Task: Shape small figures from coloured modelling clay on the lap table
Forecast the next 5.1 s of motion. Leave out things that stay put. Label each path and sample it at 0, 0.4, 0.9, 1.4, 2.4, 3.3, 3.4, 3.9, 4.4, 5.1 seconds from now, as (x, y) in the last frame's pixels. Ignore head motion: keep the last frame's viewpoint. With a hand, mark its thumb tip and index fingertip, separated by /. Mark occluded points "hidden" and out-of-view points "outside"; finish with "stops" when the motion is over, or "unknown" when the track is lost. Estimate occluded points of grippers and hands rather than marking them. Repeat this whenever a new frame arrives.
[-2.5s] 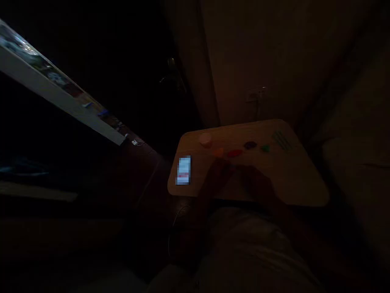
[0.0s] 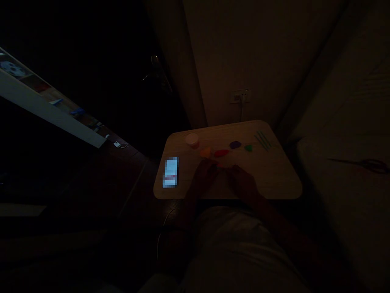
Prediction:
right hand: (229, 175)/(223, 171) (230, 173)/(222, 166) (233, 170)/(226, 165) (231, 175)/(226, 167) (230, 174)/(224, 166) (234, 169)/(231, 166) (233, 169)/(230, 167) (228, 170)/(228, 173) (221, 167)/(226, 171) (220, 168)/(225, 172)

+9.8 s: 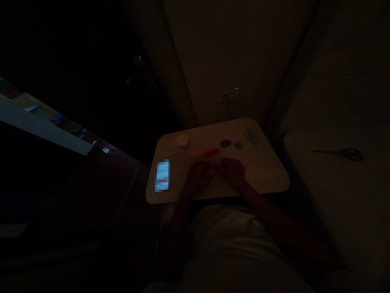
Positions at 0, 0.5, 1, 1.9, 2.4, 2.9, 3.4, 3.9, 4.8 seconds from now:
left hand: (213, 174)/(212, 165) (213, 174)/(212, 164) (210, 171)/(210, 162) (209, 169)/(210, 168) (209, 170)/(210, 170) (209, 170)/(209, 170) (208, 170)/(209, 171) (203, 172)/(207, 166) (202, 172)/(209, 170)
right hand: (216, 164)/(221, 168) (214, 167)/(219, 170) (222, 163)/(221, 162) (215, 169)/(216, 169) (214, 170)/(212, 171) (215, 169)/(216, 169) (213, 172)/(213, 172) (219, 166)/(214, 164) (213, 170)/(215, 169)

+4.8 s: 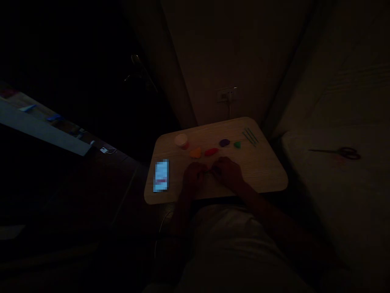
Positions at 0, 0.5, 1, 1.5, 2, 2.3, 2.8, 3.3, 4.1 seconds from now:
green sculpting tool: (210, 170) (210, 168) (210, 170) (210, 169) (211, 168) (214, 161) (213, 160) (215, 167) (214, 167)
left hand: (201, 172)/(208, 170) (205, 173)/(209, 171) (204, 173)/(209, 170) (204, 173)/(209, 170) (206, 172)/(209, 168) (207, 170)/(206, 164) (205, 169)/(208, 162) (205, 170)/(210, 167) (210, 172)/(213, 168)
right hand: (212, 170)/(214, 169) (211, 169)/(214, 166) (211, 168)/(214, 167) (211, 169)/(215, 167) (213, 168)/(215, 167) (219, 161)/(218, 162) (219, 161)/(217, 162) (214, 169)/(218, 168) (212, 172)/(215, 167)

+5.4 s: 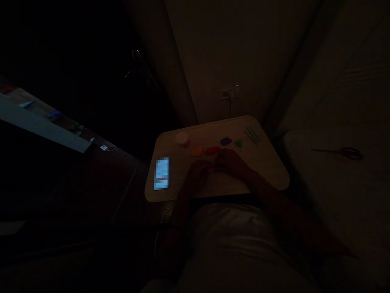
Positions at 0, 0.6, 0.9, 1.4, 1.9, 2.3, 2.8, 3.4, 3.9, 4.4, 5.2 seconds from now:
left hand: (211, 171)/(213, 168) (212, 171)/(214, 169) (212, 170)/(214, 168) (212, 170)/(214, 168) (211, 168)/(209, 164) (209, 168)/(209, 166) (209, 169)/(211, 168) (209, 168)/(210, 167) (208, 168)/(209, 167) (208, 168)/(206, 160) (209, 168)/(211, 165)
right hand: (214, 170)/(214, 165) (213, 169)/(214, 164) (214, 168)/(215, 164) (214, 167)/(215, 164) (220, 158)/(218, 158) (218, 165)/(218, 165) (213, 173)/(215, 173) (214, 171)/(216, 172) (212, 172)/(212, 170) (217, 169)/(218, 168) (215, 169)/(217, 170)

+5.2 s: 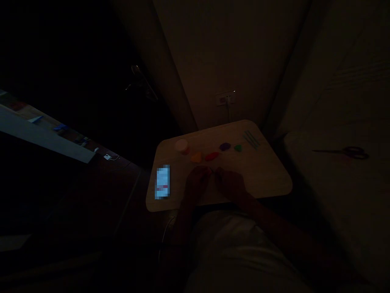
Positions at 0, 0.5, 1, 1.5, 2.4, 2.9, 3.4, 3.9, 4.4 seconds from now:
left hand: (210, 174)/(212, 172) (209, 176)/(212, 173) (209, 175)/(212, 173) (209, 175)/(211, 173) (207, 172)/(205, 164) (204, 171)/(205, 167) (211, 177)/(211, 174) (212, 177)/(211, 172) (207, 173)/(207, 171)

